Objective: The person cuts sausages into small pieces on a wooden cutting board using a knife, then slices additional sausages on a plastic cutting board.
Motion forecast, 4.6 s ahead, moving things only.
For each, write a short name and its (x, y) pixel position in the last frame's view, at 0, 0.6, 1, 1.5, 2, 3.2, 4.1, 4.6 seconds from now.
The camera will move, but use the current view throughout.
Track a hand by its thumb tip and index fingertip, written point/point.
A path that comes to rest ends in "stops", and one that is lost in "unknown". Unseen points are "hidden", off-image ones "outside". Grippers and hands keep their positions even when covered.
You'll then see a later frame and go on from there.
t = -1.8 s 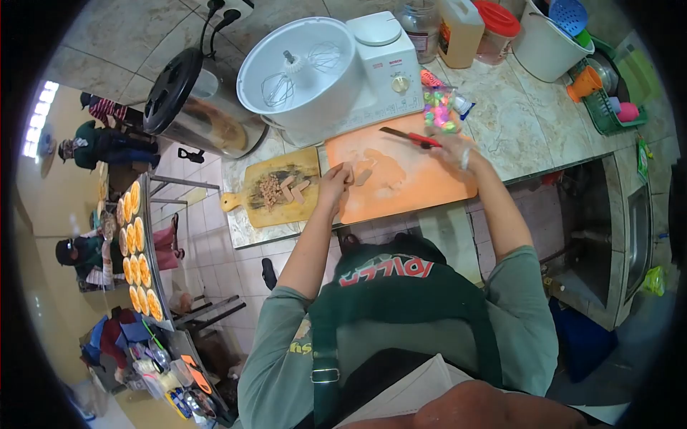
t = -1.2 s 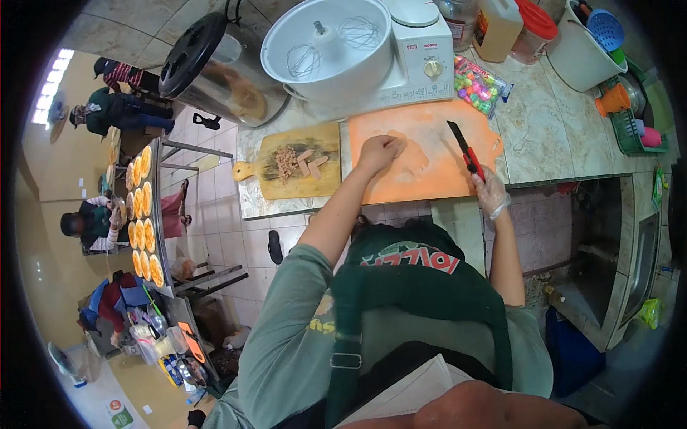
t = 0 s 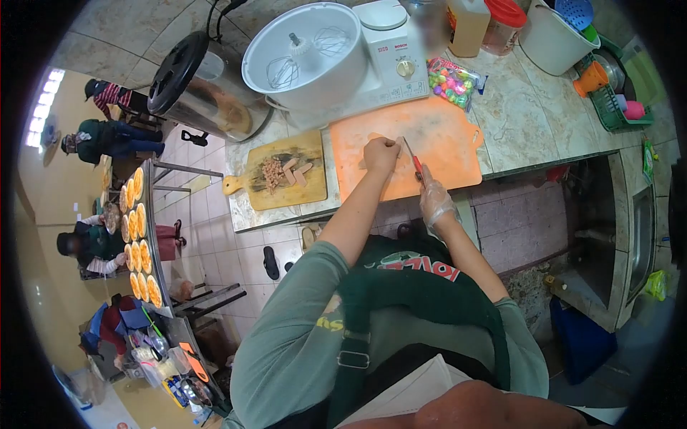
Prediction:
red-handled knife: (415, 162) (409, 157) (421, 179) (410, 160) (415, 168) (400, 167) (394, 167) (406, 180)
sausage piece: (366, 163) (366, 163) (366, 163) (366, 163) (366, 163) (385, 153) stops
left hand: (400, 144)/(394, 148) (400, 145)/(398, 150) (399, 147)/(397, 150) (399, 147)/(397, 150) (398, 146)/(395, 151) (385, 153)/(379, 155) stops
right hand: (425, 188)/(427, 166) (423, 189)/(418, 160) (440, 217)/(431, 186) (428, 194)/(418, 163) (434, 198)/(423, 169) (414, 191)/(410, 167) (414, 198)/(403, 168) (427, 216)/(416, 185)

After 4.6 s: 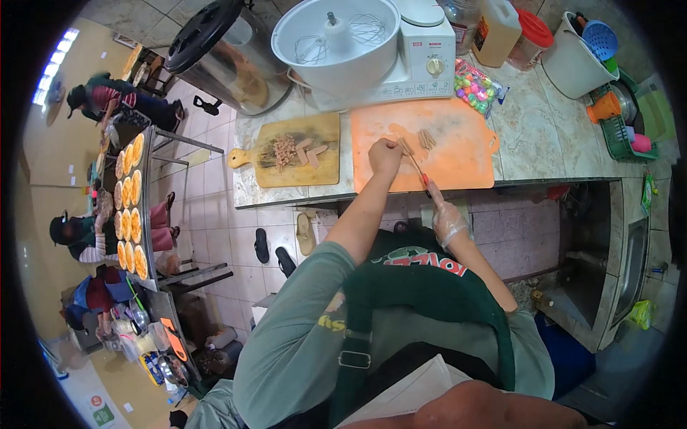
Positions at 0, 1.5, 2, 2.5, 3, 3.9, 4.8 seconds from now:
red-handled knife: (422, 175) (405, 164) (426, 159) (416, 163) (412, 164) stops
sausage piece: (406, 146) (402, 148) (419, 143) stops
sausage piece: (319, 149) hidden (326, 146) (401, 144) stops
left hand: (400, 148)/(396, 150) (324, 154)/(320, 152) (335, 150)/(330, 145) (403, 146)/(395, 141) (399, 148)/(395, 151) stops
right hand: (438, 213)/(431, 181) (421, 188)/(415, 162) (437, 184)/(435, 158) (425, 190)/(425, 164) (419, 190)/(419, 166) (430, 200)/(422, 168) (426, 190)/(417, 165)

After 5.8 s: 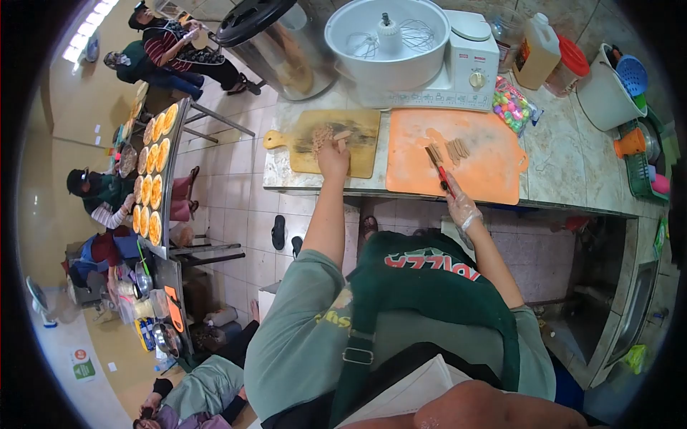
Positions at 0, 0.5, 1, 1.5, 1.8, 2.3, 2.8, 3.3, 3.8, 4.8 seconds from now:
red-handled knife: (439, 169) (453, 167) (451, 169) (444, 166) (451, 182) (445, 172) (442, 167) (455, 185) (449, 169) (445, 171)
sausage piece: (436, 152) (452, 150) stops
sausage piece: (341, 146) (368, 146) (436, 151) (437, 155) (438, 153) (438, 153) (439, 152) (437, 152) (446, 152) (451, 150)
sausage piece: (341, 135) (341, 135) (341, 135) (341, 135) (341, 135) (341, 135) (341, 135) (341, 135) (346, 135) (434, 153)
left hand: (348, 148)/(336, 144) (380, 146)/(373, 143) (436, 153)/(425, 157) (438, 151)/(434, 158) (436, 152)/(433, 158) (434, 154)/(433, 160) (433, 155)/(433, 160) (388, 138)/(386, 135) (353, 136)/(341, 135) (433, 155)/(429, 154)
right hand: (450, 195)/(449, 170) (460, 194)/(464, 169) (455, 196)/(458, 173) (456, 197)/(452, 168) (463, 215)/(458, 186) (457, 206)/(451, 176) (454, 196)/(450, 170) (466, 213)/(465, 188) (456, 195)/(457, 170) (452, 197)/(453, 173)

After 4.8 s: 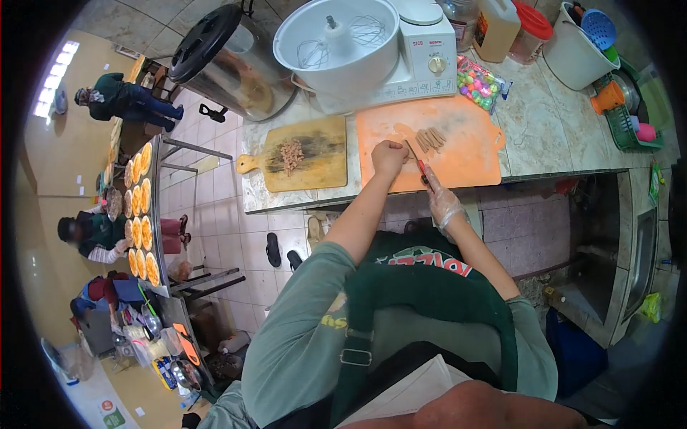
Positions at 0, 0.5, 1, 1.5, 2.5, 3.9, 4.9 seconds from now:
red-handled knife: (420, 164) (426, 178) (417, 166) (417, 166) (479, 173) (447, 158) (441, 153)
left hand: (405, 150)/(401, 149) (405, 152)/(401, 151) (405, 150)/(400, 150) (404, 152)/(399, 151) (446, 139)/(424, 123) (425, 152)/(423, 131) (424, 149)/(425, 135)
right hand: (431, 189)/(428, 164) (439, 208)/(433, 180) (434, 201)/(424, 169) (433, 194)/(425, 166) (482, 204)/(486, 180) (452, 189)/(453, 162) (452, 179)/(448, 155)

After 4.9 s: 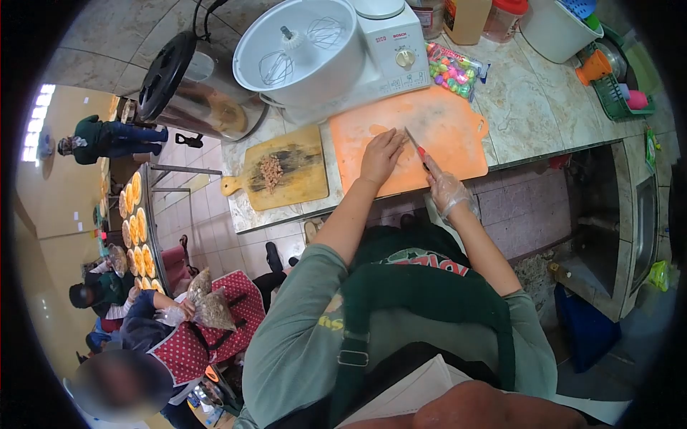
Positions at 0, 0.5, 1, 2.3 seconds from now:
red-handled knife: (420, 151) (417, 150) (422, 157) (423, 167)
right hand: (434, 178)/(427, 153) (429, 180)/(424, 156) (433, 187)/(430, 160) (439, 199)/(432, 173)

